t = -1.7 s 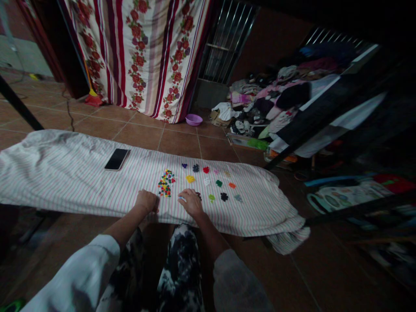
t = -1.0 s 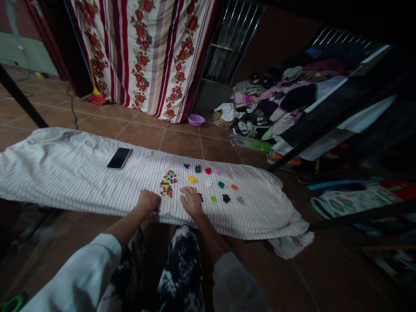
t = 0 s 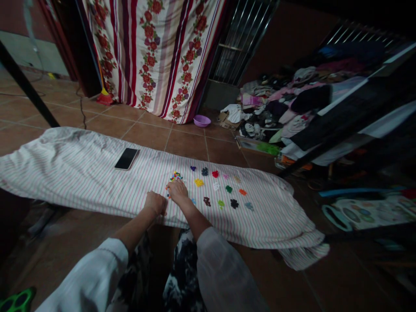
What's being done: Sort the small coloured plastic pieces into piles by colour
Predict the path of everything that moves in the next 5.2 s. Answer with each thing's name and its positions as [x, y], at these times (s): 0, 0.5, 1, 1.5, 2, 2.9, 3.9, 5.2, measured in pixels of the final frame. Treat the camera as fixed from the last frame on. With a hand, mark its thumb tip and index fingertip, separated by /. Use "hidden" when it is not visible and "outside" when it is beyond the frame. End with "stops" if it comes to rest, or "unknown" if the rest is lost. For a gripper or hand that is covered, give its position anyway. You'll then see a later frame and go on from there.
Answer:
small light blue plastic piece: [169, 188] [172, 189] [194, 191] [195, 197] [195, 199] hidden hidden hidden
small light blue plastic piece: hidden hidden hidden hidden hidden [182, 179] [181, 175] [194, 197]
right hand: [171, 187]/[168, 189] [173, 188]/[171, 186] [198, 192]/[193, 192] [198, 198]/[194, 198] [198, 199]/[195, 202] [184, 180]/[181, 180] [182, 176]/[181, 177] [199, 197]/[194, 197]

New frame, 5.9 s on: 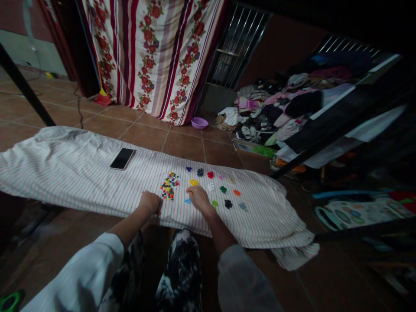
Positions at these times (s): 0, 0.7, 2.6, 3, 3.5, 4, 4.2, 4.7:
small light blue plastic piece: hidden [175, 178] [187, 195] [187, 197] [187, 199] hidden hidden hidden
right hand: [191, 192]/[186, 193] [176, 180]/[171, 179] [190, 197]/[186, 195] [191, 200]/[186, 197] [187, 200]/[184, 197] [198, 196]/[193, 191] [204, 195]/[199, 192] [199, 202]/[195, 199]

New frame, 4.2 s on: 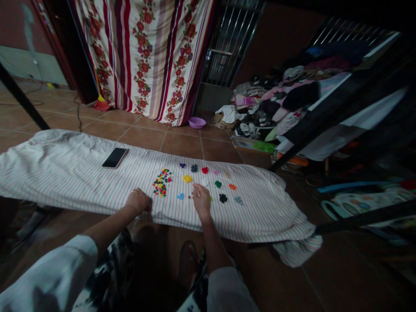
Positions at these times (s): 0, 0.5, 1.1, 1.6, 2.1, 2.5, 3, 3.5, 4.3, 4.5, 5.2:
small light blue plastic piece: hidden hidden hidden hidden hidden hidden [161, 174] [161, 172] [182, 191] [185, 193] hidden
left hand: [150, 209]/[145, 203] [150, 209]/[145, 203] [150, 208]/[146, 202] [149, 194]/[146, 195] [157, 172]/[159, 173] [160, 173]/[161, 174] [160, 172]/[160, 174] [161, 172]/[161, 172] [181, 190]/[184, 192] [183, 191]/[185, 194] [180, 187]/[185, 188]
right hand: [196, 190]/[192, 186] [192, 197]/[189, 194] [194, 194]/[189, 194] stops

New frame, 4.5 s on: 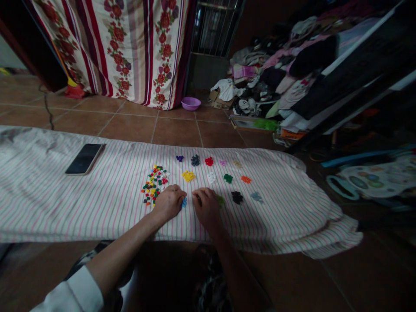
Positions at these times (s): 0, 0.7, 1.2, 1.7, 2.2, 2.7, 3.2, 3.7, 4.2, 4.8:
small light blue plastic piece: hidden hidden hidden [155, 171] [151, 171] [174, 179] [188, 200] [188, 197] hidden hidden
left hand: [183, 196]/[187, 198] [179, 191]/[185, 191] [150, 169]/[154, 169] [151, 170]/[152, 170] [148, 168]/[149, 169] [171, 181]/[174, 180] [186, 198]/[189, 201] [183, 198]/[191, 198] [178, 202]/[186, 194] [159, 185]/[163, 181]
right hand: [195, 195]/[192, 197] [195, 195]/[192, 196] [196, 195]/[192, 196] [196, 195]/[193, 195] [196, 195]/[193, 196] [196, 195]/[193, 196] [195, 195]/[192, 196] [195, 195]/[192, 196] [195, 195]/[192, 195] [190, 191]/[185, 187]

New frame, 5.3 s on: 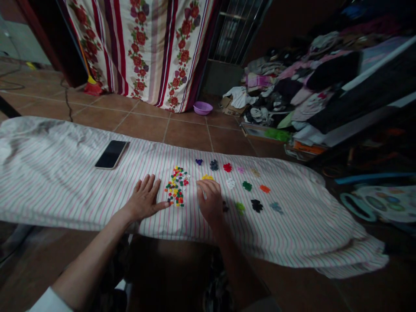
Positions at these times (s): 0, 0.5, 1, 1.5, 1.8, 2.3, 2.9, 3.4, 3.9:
small red plastic piece: hidden hidden hidden hidden [168, 197] [175, 187] [189, 179] [215, 167] [222, 168]
right hand: [201, 189]/[195, 184] [182, 194]/[178, 191] [173, 184]/[169, 186] [168, 197]/[168, 198] [167, 199]/[167, 202] [174, 189]/[175, 187] [188, 182]/[188, 178] [215, 167]/[213, 165] [224, 171]/[219, 168]

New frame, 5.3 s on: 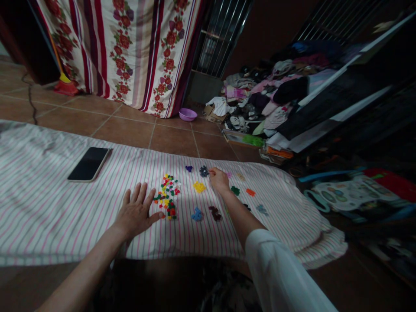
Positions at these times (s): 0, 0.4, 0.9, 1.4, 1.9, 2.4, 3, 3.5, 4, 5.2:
small brown plastic piece: hidden hidden hidden hidden hidden [165, 194] [217, 202] [217, 201] [214, 206] hidden
left hand: [162, 213]/[153, 190] [161, 212]/[153, 190] [151, 206]/[152, 192] [149, 208]/[149, 192] [150, 208]/[149, 192] [150, 209]/[149, 192] [143, 208]/[144, 195] stops
right hand: [212, 174]/[207, 171] [218, 175]/[212, 171] [210, 181]/[204, 177] [178, 206]/[172, 208] [163, 196]/[160, 196] [166, 195]/[163, 197] [221, 206]/[214, 203] [222, 204]/[214, 203] [219, 209]/[212, 209] [207, 199]/[200, 199]

